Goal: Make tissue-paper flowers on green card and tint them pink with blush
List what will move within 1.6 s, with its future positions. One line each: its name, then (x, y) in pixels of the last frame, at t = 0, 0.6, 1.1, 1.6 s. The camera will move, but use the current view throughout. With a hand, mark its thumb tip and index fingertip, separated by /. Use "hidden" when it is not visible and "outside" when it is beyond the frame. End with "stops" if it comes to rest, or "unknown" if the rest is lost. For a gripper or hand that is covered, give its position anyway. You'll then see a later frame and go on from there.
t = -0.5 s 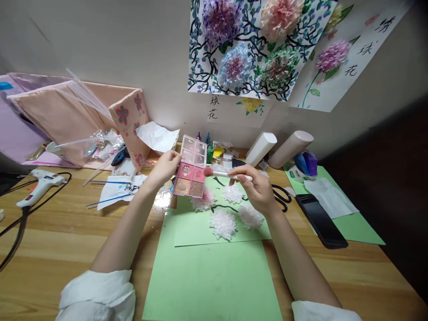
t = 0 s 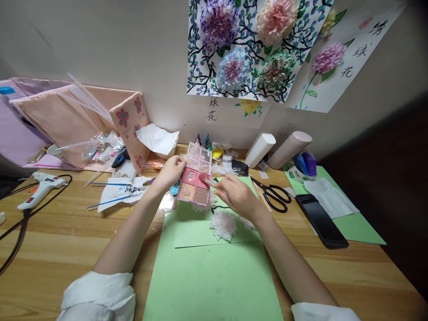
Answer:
makeup brush with pink bristles: (213, 182) (214, 191) (214, 185) (210, 192)
right hand: (215, 191)/(214, 190) (211, 199)/(216, 200) (214, 193)/(217, 195) (208, 197)/(213, 200)

